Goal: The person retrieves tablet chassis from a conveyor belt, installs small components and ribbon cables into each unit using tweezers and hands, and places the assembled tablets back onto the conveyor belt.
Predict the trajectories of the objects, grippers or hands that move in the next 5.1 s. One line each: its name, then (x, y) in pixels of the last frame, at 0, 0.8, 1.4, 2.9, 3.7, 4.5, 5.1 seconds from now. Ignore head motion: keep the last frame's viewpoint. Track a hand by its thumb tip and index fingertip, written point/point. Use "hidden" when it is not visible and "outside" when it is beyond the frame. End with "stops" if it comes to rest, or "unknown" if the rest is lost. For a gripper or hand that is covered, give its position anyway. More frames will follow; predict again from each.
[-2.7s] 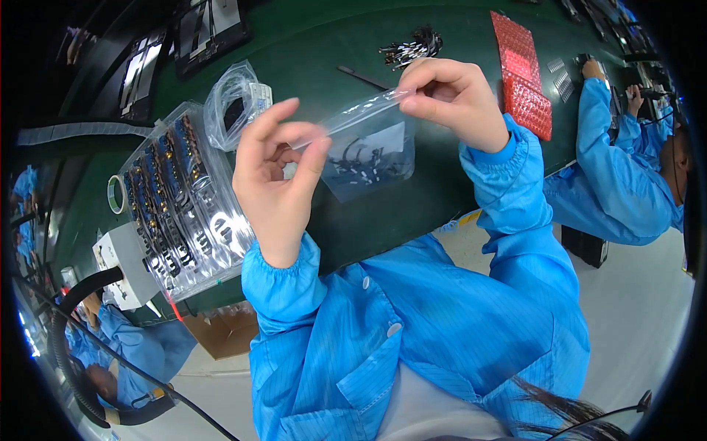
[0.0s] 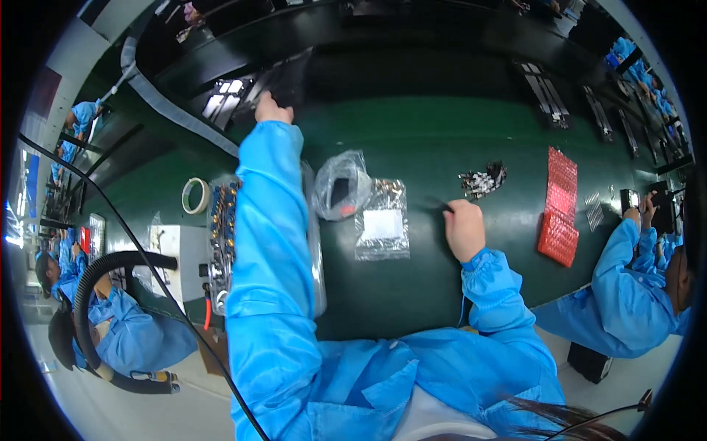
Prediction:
black tweezers: (444, 205) (505, 274) (510, 313) (390, 212) (361, 373) (195, 363) (259, 362)
black tablet chassis with silver plate: (282, 84) (411, 308) (393, 277) (382, 285) (393, 281) stops
left hand: (285, 100)/(278, 92) (352, 333)/(340, 299) (383, 323)/(393, 308) (382, 340)/(388, 324) (280, 338)/(291, 298) (197, 374)/(186, 359) (209, 371)/(199, 353)
right hand: (442, 218)/(444, 208) (491, 284)/(477, 261) (492, 297)/(483, 280) (368, 216)/(363, 204) (346, 372)/(334, 365) (196, 374)/(193, 368) (253, 371)/(246, 364)

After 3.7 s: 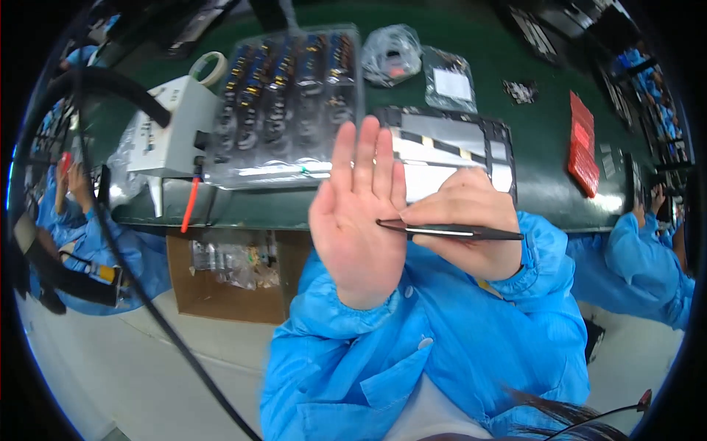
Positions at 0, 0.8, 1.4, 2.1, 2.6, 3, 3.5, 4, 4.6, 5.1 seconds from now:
black tweezers: (451, 230) (162, 286) (257, 264) (482, 117) (487, 128) (488, 128) (556, 129) (519, 214) (531, 248) (501, 261)
black tablet chassis with silver plate: (444, 154) (444, 154) (444, 154) (444, 154) (444, 154) (444, 154) (444, 154) (440, 168) (444, 161) (444, 161)
left hand: (320, 180)/(345, 126) (164, 306)/(153, 286) (180, 287)/(169, 260) (442, 137)/(442, 113) (442, 144)/(448, 117) (441, 145)/(435, 102) (434, 195)/(440, 158) (374, 218)/(362, 200) (305, 46)/(313, 40) (293, 36)/(292, 26)
right hand: (417, 244)/(408, 221) (162, 302)/(159, 294) (246, 278)/(236, 268) (470, 124)/(464, 112) (470, 130)/(465, 118) (470, 132)/(465, 119) (529, 128)/(524, 125) (499, 230)/(511, 194) (514, 216)/(511, 214) (474, 238)/(469, 232)

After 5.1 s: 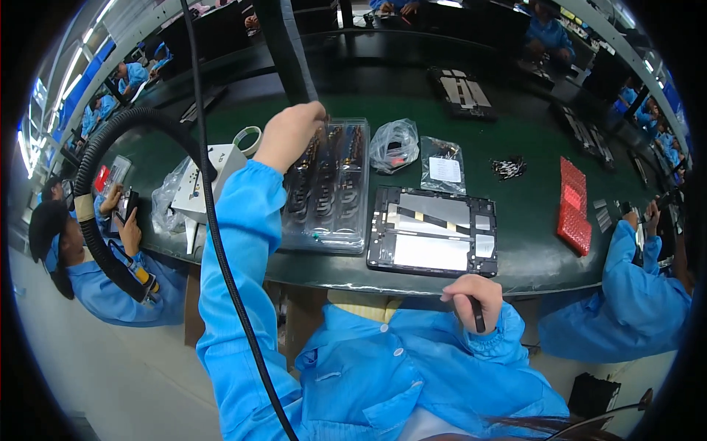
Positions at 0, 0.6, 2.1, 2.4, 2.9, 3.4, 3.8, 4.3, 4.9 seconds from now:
black tweezers: (476, 312) (431, 247) (392, 317) (375, 318) (383, 321) (393, 309) (401, 315) (415, 305) (458, 293)
black ribbon cable with blue and gold connector: hidden (397, 257) (366, 298) (352, 293) (358, 304) (359, 291) (368, 288) (378, 266) (416, 263)
left hand: (318, 125)/(318, 117) (389, 288)/(396, 272) (222, 303)/(220, 300) (312, 299)/(306, 282) (327, 284)/(326, 275) (340, 295)/(347, 285) (362, 292)/(368, 277) (369, 267)/(370, 260) (309, 248)/(310, 240)
right hand: (452, 293)/(446, 288) (395, 254)/(385, 248) (381, 317)/(370, 301) (373, 318)/(361, 302) (377, 320)/(365, 307) (377, 313)/(370, 296) (374, 303)/(375, 290) (381, 277)/(384, 261) (420, 280)/(425, 267)

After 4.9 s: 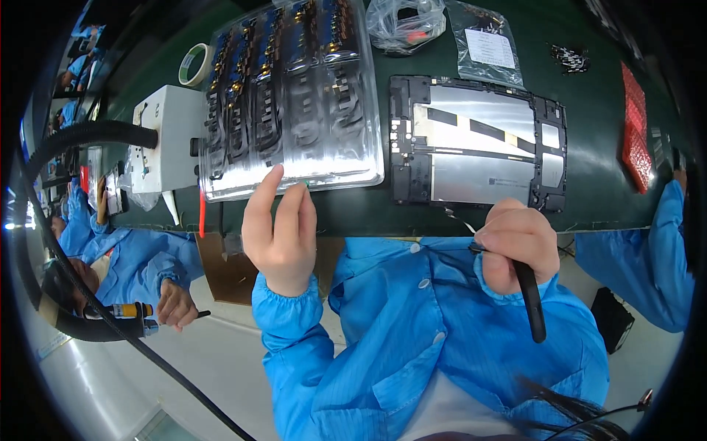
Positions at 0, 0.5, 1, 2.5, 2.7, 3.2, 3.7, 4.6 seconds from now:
black tweezers: (528, 295) (622, 198) (493, 137) (587, 143) (587, 146) (605, 155) (583, 145) (558, 140)
black ribbon cable with blue and gold connector: (466, 228) (589, 139) hidden (547, 118) (547, 117) (555, 122) (548, 117) (545, 111)
left hand: (298, 194)/(294, 187) (321, 222)/(315, 180) (453, 107)/(462, 52) (456, 140)/(487, 91) (454, 143)/(480, 105) (455, 142)/(482, 107) (460, 137)/(481, 109) (481, 130)/(493, 117)
right hand: (471, 256)/(481, 241) (593, 148)/(596, 129) (505, 118)/(493, 95) (562, 128)/(558, 113) (559, 130)/(556, 112) (570, 133)/(578, 103) (561, 134)/(562, 110) (554, 125)/(556, 108)

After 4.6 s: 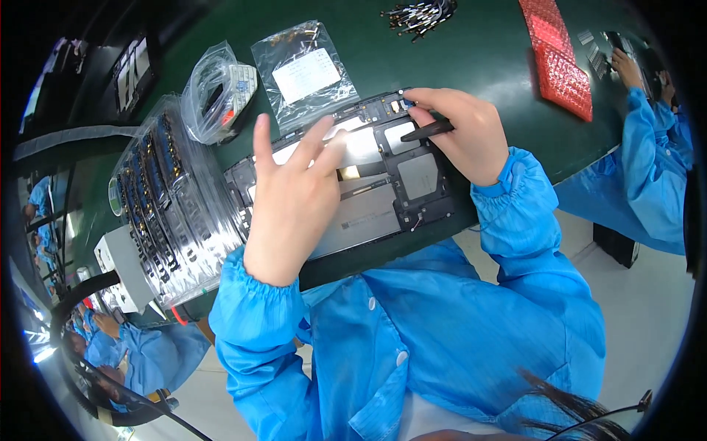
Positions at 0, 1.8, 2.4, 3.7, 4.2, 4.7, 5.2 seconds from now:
black tweezers: (428, 130) hidden hidden hidden (349, 119) (510, 192) (421, 91)
black tablet chassis with silver plate: (345, 179) (533, 151) (330, 209) (432, 253) (315, 195) (353, 183) outside
black ribbon cable with blue and gold connector: (398, 107) hidden hidden hidden hidden (421, 92) hidden
left hand: (326, 174)/(334, 151) (414, 276)/(438, 244) (376, 287)/(434, 288) (453, 262)/(453, 237) (379, 283)/(387, 258) (322, 287)/(294, 260) (424, 246)/(448, 226)
right hand: (418, 115)/(411, 95) (486, 123)/(448, 71) (471, 55)/outside (397, 71)/(311, 37) (399, 129)/(352, 100) (483, 180)/(477, 143) outside

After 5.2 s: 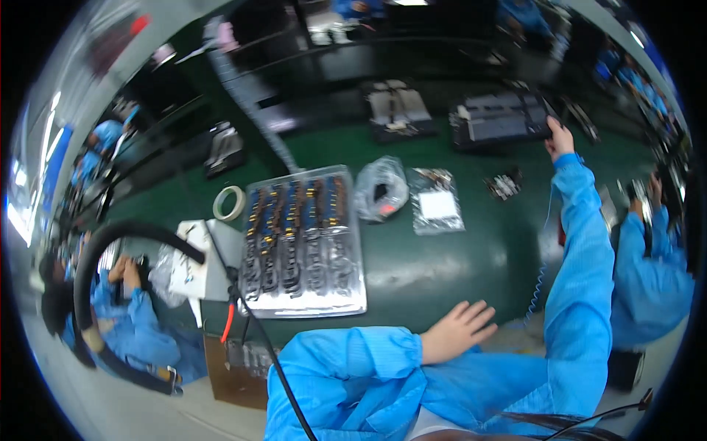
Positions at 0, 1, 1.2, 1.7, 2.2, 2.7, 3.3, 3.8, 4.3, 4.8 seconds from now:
black tweezers: (498, 231) (417, 135) (409, 135) (435, 174) (485, 273) (560, 252) (515, 312) (474, 218) (411, 175) (403, 182)
black tablet chassis with silver plate: (503, 119) (445, 111) stops
black tablet chassis with silver plate: (399, 110) (374, 108) (371, 104) (392, 83) (421, 224) (466, 308) (441, 288) (430, 285) stops
left hand: (472, 338)/(493, 323) (487, 335)/(508, 321) (494, 336)/(513, 324) (495, 334)/(510, 322) (412, 256)/(423, 225) (409, 318)/(421, 297) (397, 339)/(377, 310) (376, 367)/(386, 364) (366, 373)/(372, 368) (364, 375)/(372, 368)
right hand: (549, 117)/(547, 119) (417, 138)/(410, 112) (412, 138)/(397, 113) (418, 85)/(412, 77) (502, 229)/(493, 218) (542, 260)/(528, 252) (496, 325)/(512, 282) (484, 198)/(458, 215) (393, 186)/(392, 175) (389, 190)/(389, 179)

